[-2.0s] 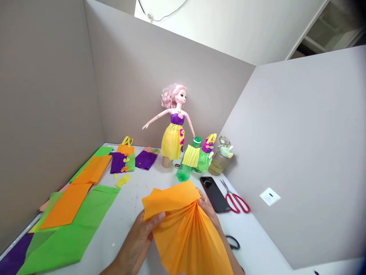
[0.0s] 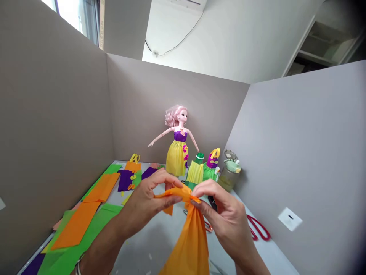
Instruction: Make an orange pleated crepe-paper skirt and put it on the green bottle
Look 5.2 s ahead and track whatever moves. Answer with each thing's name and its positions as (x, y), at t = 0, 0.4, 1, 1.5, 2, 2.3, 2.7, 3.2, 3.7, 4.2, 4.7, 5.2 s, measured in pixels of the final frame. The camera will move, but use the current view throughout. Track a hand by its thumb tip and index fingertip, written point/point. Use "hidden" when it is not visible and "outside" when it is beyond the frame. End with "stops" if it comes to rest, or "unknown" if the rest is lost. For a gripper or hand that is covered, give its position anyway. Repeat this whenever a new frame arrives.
orange pleated crepe paper: (190, 233) (194, 235) (199, 237) (199, 239) (202, 236) (199, 234) (199, 237) (202, 239) stops
left hand: (183, 195)/(181, 189) (188, 193)/(187, 194) (191, 194)/(191, 201) (192, 197)/(189, 199) (177, 192)/(185, 180) (167, 181)/(179, 185) (188, 198)/(184, 178) (190, 195)/(185, 198) (186, 197)/(191, 199) (188, 199)/(187, 202) (186, 195)/(187, 201) (190, 197)/(185, 198)
right hand: (195, 199)/(194, 202) (193, 201)/(194, 205) (194, 203)/(196, 205) (192, 203)/(194, 202) (198, 197)/(198, 200) (197, 197)/(198, 201) (198, 195)/(198, 197) (195, 207)/(197, 209) (193, 206)/(195, 206) (192, 206)/(194, 209) stops

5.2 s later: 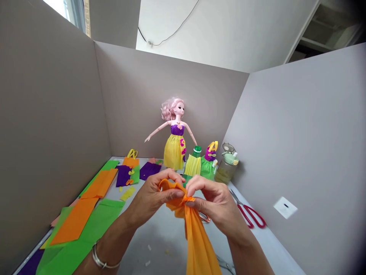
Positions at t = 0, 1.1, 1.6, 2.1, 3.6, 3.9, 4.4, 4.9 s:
left hand: (185, 189)/(180, 191) (183, 186)/(178, 186) (180, 198)/(178, 203) (185, 196)/(181, 197) (185, 193)/(178, 196) (185, 193)/(181, 197) (180, 191)/(181, 197) (182, 193)/(178, 195)

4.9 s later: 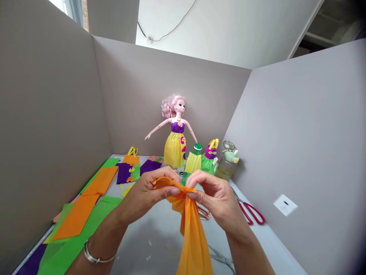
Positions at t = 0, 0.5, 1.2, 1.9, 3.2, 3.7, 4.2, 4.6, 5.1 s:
orange pleated crepe paper: (193, 228) (196, 231) (195, 226) (197, 228) (199, 230) (197, 227) (196, 226) (202, 230) (202, 230)
left hand: (182, 190)/(178, 192) (184, 193)/(182, 195) (184, 188)/(181, 191) (180, 203)/(182, 168) (187, 188)/(183, 189) (182, 183)/(180, 188) (187, 183)/(185, 185) (185, 188)/(184, 191) (188, 187)/(185, 190)
right hand: (187, 191)/(190, 193) (186, 197)/(188, 200) (188, 191)/(190, 193) (191, 185)/(192, 186) (187, 195)/(189, 192) (193, 186)/(193, 187) (190, 184)/(191, 185) (189, 195)/(193, 196) (189, 192)/(191, 189)

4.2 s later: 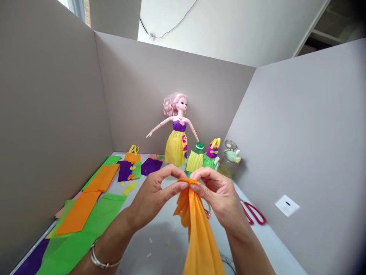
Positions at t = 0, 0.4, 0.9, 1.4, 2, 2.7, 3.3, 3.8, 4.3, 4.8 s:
orange pleated crepe paper: (198, 225) (204, 229) (204, 229) (204, 228) (213, 220) (184, 212) (182, 220) (178, 215) (173, 220) (170, 217)
left hand: (189, 182)/(187, 183) (187, 187)/(186, 190) (191, 186)/(187, 189) (192, 183)/(187, 187) (179, 182)/(180, 176) (177, 171)/(176, 164) (194, 190)/(198, 188) (192, 189)/(199, 196) (191, 191)/(198, 203) (187, 188)/(195, 201)
right hand: (192, 183)/(193, 184) (192, 194)/(195, 195) (191, 191)/(193, 188) (193, 186)/(195, 188) (212, 174)/(212, 175) (197, 172)/(198, 171) (191, 183)/(190, 185) (191, 189)/(188, 193) (188, 186)/(189, 196) (186, 186)/(186, 197)

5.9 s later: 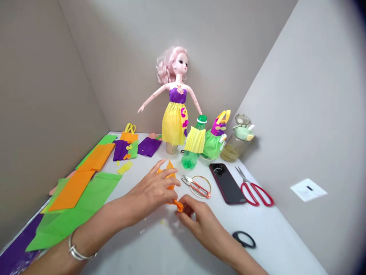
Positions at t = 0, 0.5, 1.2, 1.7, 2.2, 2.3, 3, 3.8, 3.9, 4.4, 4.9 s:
orange pleated crepe paper: (172, 183) (165, 191) (153, 196) (152, 196) (152, 197) (152, 197) (146, 200) (146, 199) (146, 198) (144, 200) (144, 200)
left hand: (173, 198)/(175, 199) (146, 212)/(156, 208) (112, 205)/(122, 207) (123, 207)/(123, 197) (130, 215)/(123, 219) (129, 215)/(124, 218) (103, 226)/(98, 235) (183, 238)/(185, 207) (189, 242)/(191, 209) (188, 261)/(191, 222) outside
right hand: (179, 213)/(182, 218) (188, 205)/(191, 211) (181, 214)/(187, 223) (179, 198)/(188, 203) (180, 202)/(190, 208) (181, 201)/(190, 208) (188, 200)/(198, 207) (201, 202)/(196, 204) (205, 212)/(202, 209) (233, 224)/(230, 226) (214, 189)/(211, 195)

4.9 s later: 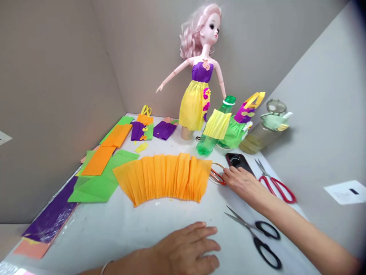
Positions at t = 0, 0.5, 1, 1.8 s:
thin tape roll: (218, 173) (232, 179) (256, 195) (204, 181)
orange thread snips: (217, 176) (227, 176) (228, 180) (228, 180)
left hand: outside/(213, 262) (202, 254)/(209, 249) (199, 227)/(208, 226) (188, 190)/(182, 187)
right hand: (230, 177)/(226, 182) (243, 182)/(244, 190) (254, 184)/(252, 190) (222, 174)/(218, 178)

